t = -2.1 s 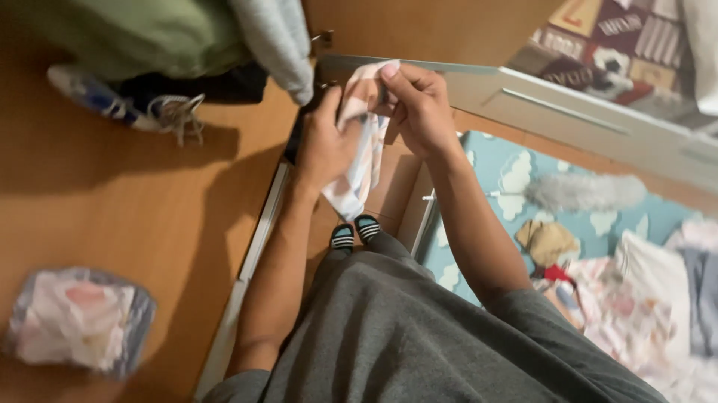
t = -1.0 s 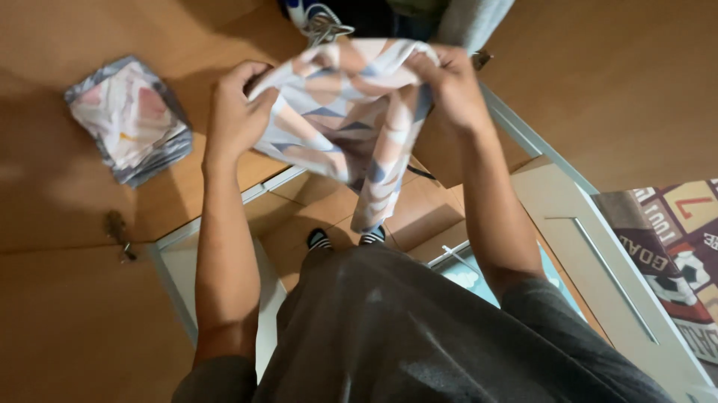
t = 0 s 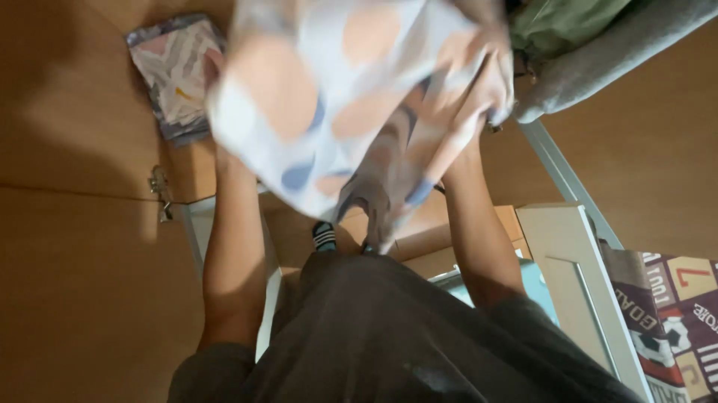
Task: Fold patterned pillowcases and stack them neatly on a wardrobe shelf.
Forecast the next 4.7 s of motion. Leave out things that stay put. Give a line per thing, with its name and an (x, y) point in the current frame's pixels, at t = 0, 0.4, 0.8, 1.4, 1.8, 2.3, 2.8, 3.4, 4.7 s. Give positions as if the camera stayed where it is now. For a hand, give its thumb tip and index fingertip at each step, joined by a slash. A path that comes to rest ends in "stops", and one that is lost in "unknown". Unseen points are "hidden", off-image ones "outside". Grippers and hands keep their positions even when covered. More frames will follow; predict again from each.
peach and blue circle-patterned pillowcase: (359, 101) (352, 141) (340, 120) (321, 93) (312, 117) (314, 110) (304, 96) (285, 48) (288, 90)
left hand: (207, 64)/(250, 90) (287, 119)/(301, 112) (253, 86)/(255, 78) (209, 51)/(188, 25) (198, 67)/(179, 51) (170, 53)/(165, 43) (170, 54)/(154, 35) (143, 41)/(128, 29) (251, 110)/(240, 100)
right hand: (371, 111)/(354, 111) (445, 112)/(421, 110) (451, 66)/(421, 65) (473, 38)/(434, 35) (455, 37)/(464, 23) (488, 30)/(494, 18) (468, 23)/(473, 2) outside (283, 24)/(285, 16)

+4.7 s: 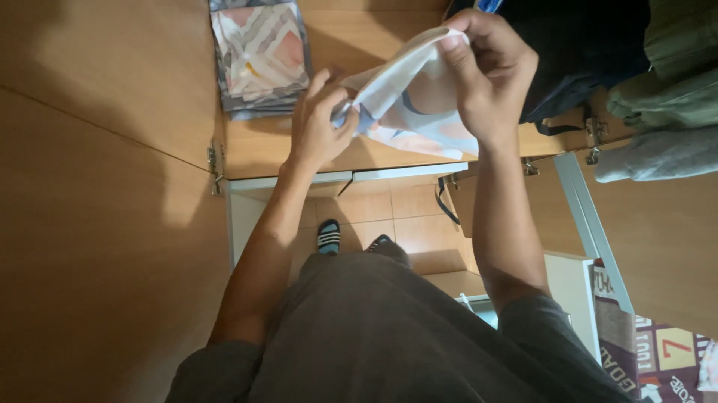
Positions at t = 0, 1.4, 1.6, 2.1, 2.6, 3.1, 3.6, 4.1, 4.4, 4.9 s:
peach and blue circle-patterned pillowcase: (409, 98) (407, 70) (411, 51) (398, 41) (366, 145) (375, 115) (381, 101) (383, 49) (383, 22) (378, 117)
left hand: (353, 106)/(348, 95) (242, 17)/(254, 49) outside/(198, 26) outside (315, 95)/(316, 95) (284, 72)/(286, 59) (290, 61)/(284, 40) (278, 12)/outside (263, 20)/(260, 11) (308, 160)/(305, 153)
right hand: (445, 39)/(447, 31) outside outside outside (433, 85)/(424, 95) (459, 56)/(456, 53) (487, 35)/(497, 24) outside (514, 22)/(539, 13) (462, 157)/(470, 154)

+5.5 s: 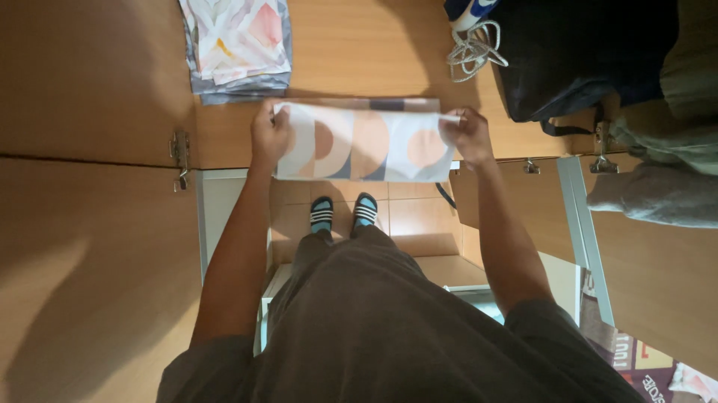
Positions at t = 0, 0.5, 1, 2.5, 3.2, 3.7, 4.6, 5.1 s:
peach and blue circle-patterned pillowcase: (361, 140) (362, 120) (354, 107) (354, 109) (361, 106) (369, 112) (360, 119) (347, 119)
left hand: (288, 108)/(287, 105) (278, 94)/(275, 94) (264, 86)/(263, 87) (339, 114)/(327, 83) (314, 114)/(298, 85) (382, 140)/(373, 109) (327, 107)/(325, 107) (311, 109)/(304, 85)
right hand: (441, 125)/(444, 116) (439, 73)/(439, 73) (426, 47)/(428, 45) (363, 117)/(362, 88) (417, 103)/(447, 84) (446, 114)/(444, 107) (330, 150)/(329, 137) (342, 135)/(342, 105)

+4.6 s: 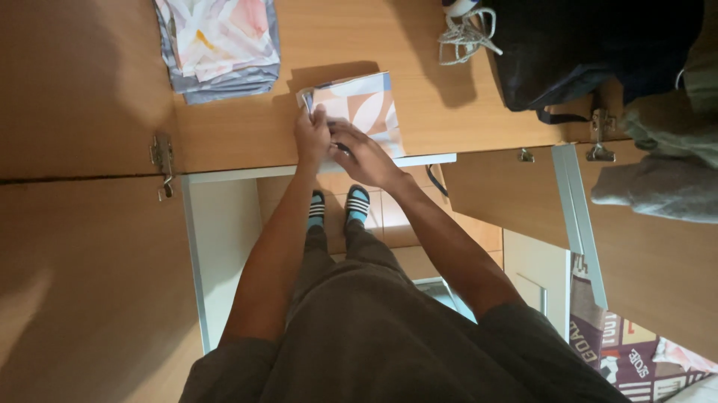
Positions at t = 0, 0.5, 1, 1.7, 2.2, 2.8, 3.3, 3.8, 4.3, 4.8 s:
peach and blue circle-patterned pillowcase: (357, 118) (343, 117) (341, 117) (331, 129) outside (210, 3) (211, 3) (210, 3) (210, 3) hidden
left hand: (322, 106)/(320, 105) (306, 109)/(297, 84) (338, 108)/(332, 80) (298, 116)/(298, 116) (148, 5)/outside (221, 33)/outside (224, 29)/outside (314, 88)/(316, 56) (439, 190)/(453, 168) (497, 344)/(491, 343)
right hand: (331, 154)/(328, 140) (339, 136)/(339, 104) (344, 136)/(345, 102) (372, 133)/(386, 123) (266, 14)/outside (219, 16)/outside (224, 8)/outside (334, 79)/(348, 49) (467, 240)/(471, 223) (444, 377)/(446, 373)

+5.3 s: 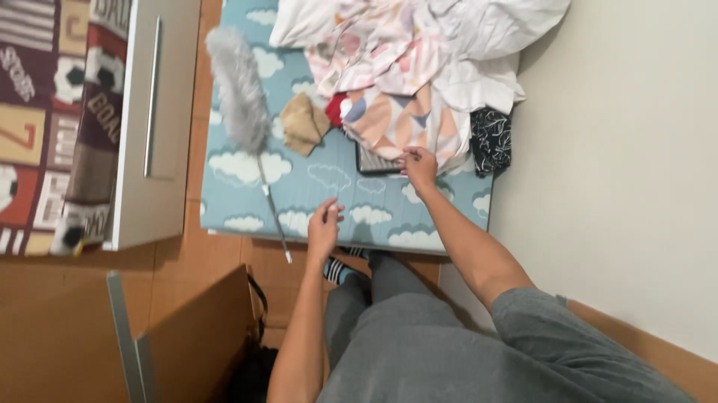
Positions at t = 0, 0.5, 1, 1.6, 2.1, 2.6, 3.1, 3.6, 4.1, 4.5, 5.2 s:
pink and white diamond-patterned pillowcase: (372, 50) (372, 51) (350, 134) (429, 136) (389, 138) (365, 149) (322, 153) (353, 204) (298, 168) (323, 172) (293, 196)
left hand: (333, 207)/(336, 199) (344, 182)/(349, 177) (343, 156)/(346, 152) (392, 187)/(389, 148) (370, 151)/(374, 123) (337, 154)/(336, 135) (62, 184)/(79, 162) (344, 218)/(363, 203) (231, 180)/(246, 170) (346, 238)/(332, 210) (271, 188)/(275, 165)
right hand: (405, 154)/(403, 150) (392, 94)/(406, 75) (366, 212)/(359, 207) (424, 126)/(430, 104) (423, 153)/(431, 129) (391, 164)/(382, 155) (605, 57)/(593, 50) (326, 222)/(307, 197) (379, 188)/(365, 162) (359, 166)/(348, 156) (338, 199)/(333, 168)

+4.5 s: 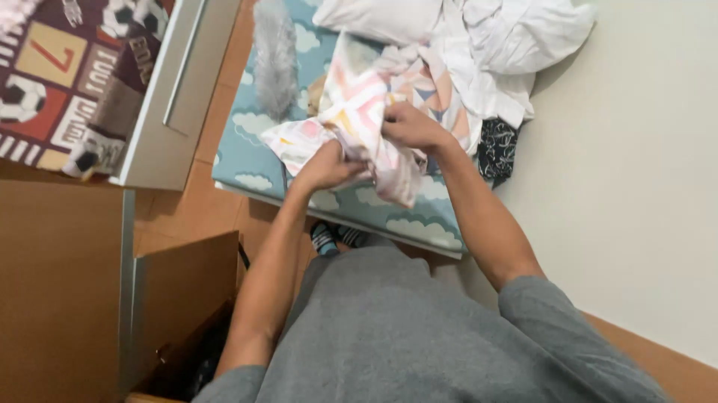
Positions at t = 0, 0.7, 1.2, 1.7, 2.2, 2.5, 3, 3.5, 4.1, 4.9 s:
pink and white diamond-patterned pillowcase: (353, 123) (327, 133) (325, 106) (330, 105) (325, 113) (350, 117) (345, 127) (343, 117) (283, 153) (186, 384)
left hand: (366, 179)/(356, 157) (315, 111)/(320, 96) (288, 111)/(286, 71) (225, 101)/(221, 87) (242, 97)/(225, 85) (219, 111)/(199, 112) (218, 119)/(218, 108) (207, 131)/(204, 112) (148, 215)/(132, 205) outside
right hand: (386, 124)/(377, 116) (368, 137)/(366, 115) (405, 73)/(386, 71) (457, 46)/(441, 47) (412, 109)/(408, 99) (455, 67)/(452, 57) (485, 73)/(494, 53) (480, 71)/(487, 47) (403, 7)/outside (124, 181)/(129, 175)

